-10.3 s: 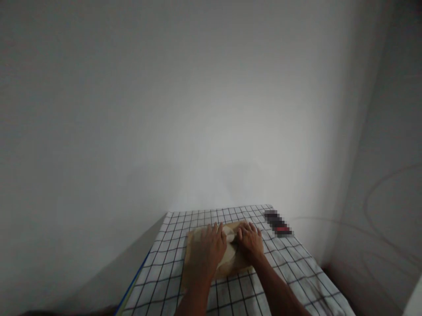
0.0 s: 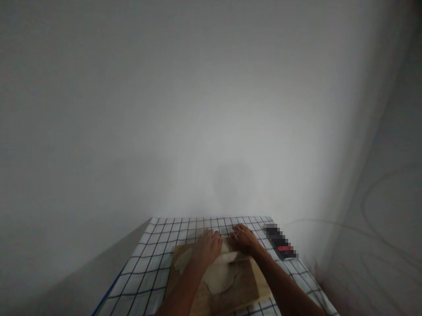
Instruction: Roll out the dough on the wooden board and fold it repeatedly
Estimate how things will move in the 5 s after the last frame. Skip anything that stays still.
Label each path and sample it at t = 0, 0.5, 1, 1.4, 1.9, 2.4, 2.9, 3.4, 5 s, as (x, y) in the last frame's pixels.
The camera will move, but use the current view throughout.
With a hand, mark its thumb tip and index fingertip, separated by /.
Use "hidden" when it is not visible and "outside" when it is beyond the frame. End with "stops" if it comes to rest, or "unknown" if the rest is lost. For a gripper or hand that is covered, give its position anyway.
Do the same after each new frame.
wooden rolling pin: (228, 257) (232, 264) (235, 274) (233, 274) (228, 258) (228, 253) (230, 258) (232, 268) (222, 269)
left hand: (221, 238)/(221, 238) (221, 248)/(219, 239) (223, 263)/(222, 253) (220, 264)/(222, 251) unknown

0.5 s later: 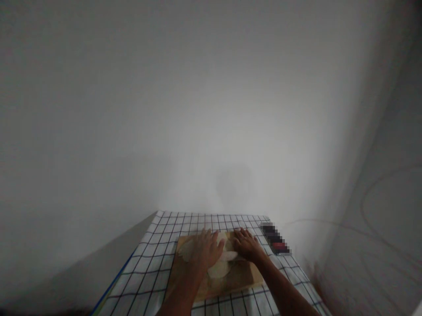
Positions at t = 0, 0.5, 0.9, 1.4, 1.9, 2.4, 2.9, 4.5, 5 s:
wooden rolling pin: (229, 255) (231, 264) (229, 264) (225, 250) (225, 247) (227, 251) (228, 259) (220, 259) (219, 255)
left hand: (219, 241)/(218, 233) (221, 254)/(220, 245) (218, 254)/(221, 243) unknown

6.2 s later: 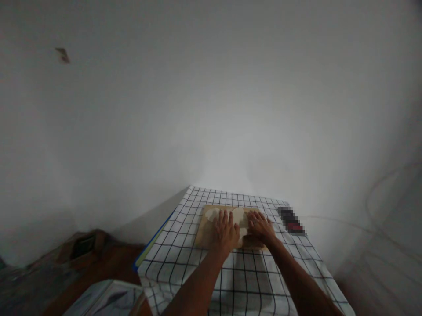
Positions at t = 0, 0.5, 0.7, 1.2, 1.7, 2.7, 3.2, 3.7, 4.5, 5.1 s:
wooden rolling pin: (243, 232) (241, 225) (241, 224) (240, 226) (240, 231) (238, 222) (237, 223) (236, 230) (240, 225) (241, 224)
left hand: (235, 224)/(233, 213) (234, 211)/(234, 204) (235, 206)/(235, 202) (232, 213)/(233, 204) (230, 223)/(230, 211) (230, 205)/(232, 197) (230, 210)/(232, 203) (228, 223)/(229, 212) (228, 216)/(229, 207) (229, 214)/(229, 205)
right hand: (251, 221)/(249, 213) (250, 212)/(251, 211) (251, 211)/(252, 210) (252, 215)/(252, 212) (251, 222)/(249, 216) (249, 210)/(249, 208) (250, 215)/(249, 210) (249, 223)/(249, 214) (247, 214)/(246, 208) (249, 211)/(249, 205)

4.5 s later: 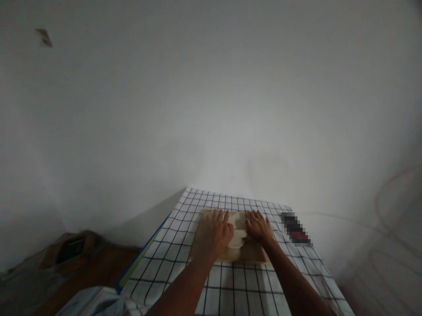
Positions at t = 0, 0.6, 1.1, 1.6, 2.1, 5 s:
wooden rolling pin: (241, 233) (242, 232) (242, 243) (245, 234) (241, 226) (240, 236)
left hand: (227, 224)/(229, 213) (229, 221)/(229, 210) (231, 231)/(233, 218) (232, 222)/(233, 212) (230, 210)/(229, 201) (228, 227)/(231, 218)
right hand: (248, 221)/(247, 214) (250, 217)/(250, 211) (257, 244)/(258, 234) (253, 220)/(251, 215) (245, 212)/(243, 206) (252, 241)/(250, 233)

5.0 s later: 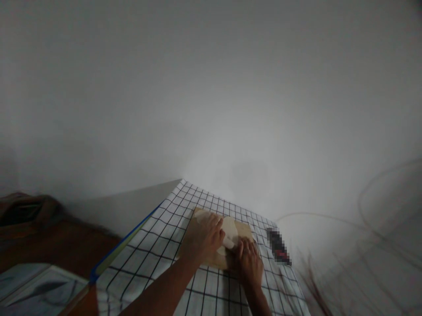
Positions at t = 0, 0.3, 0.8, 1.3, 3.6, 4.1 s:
wooden rolling pin: (228, 243) (227, 246) (229, 233) (227, 224) stops
flat sheet of pale dough: (222, 231) (220, 232) (220, 238) (221, 240) (219, 234) (219, 232)
left hand: (220, 232)/(224, 223) (219, 235)/(222, 225) (221, 222)/(223, 218) unknown
right hand: (239, 251)/(238, 243) (240, 254)/(238, 245) (239, 225)/(237, 222) (234, 207)/(235, 217) (241, 209)/(244, 216) (236, 234)/(237, 231)

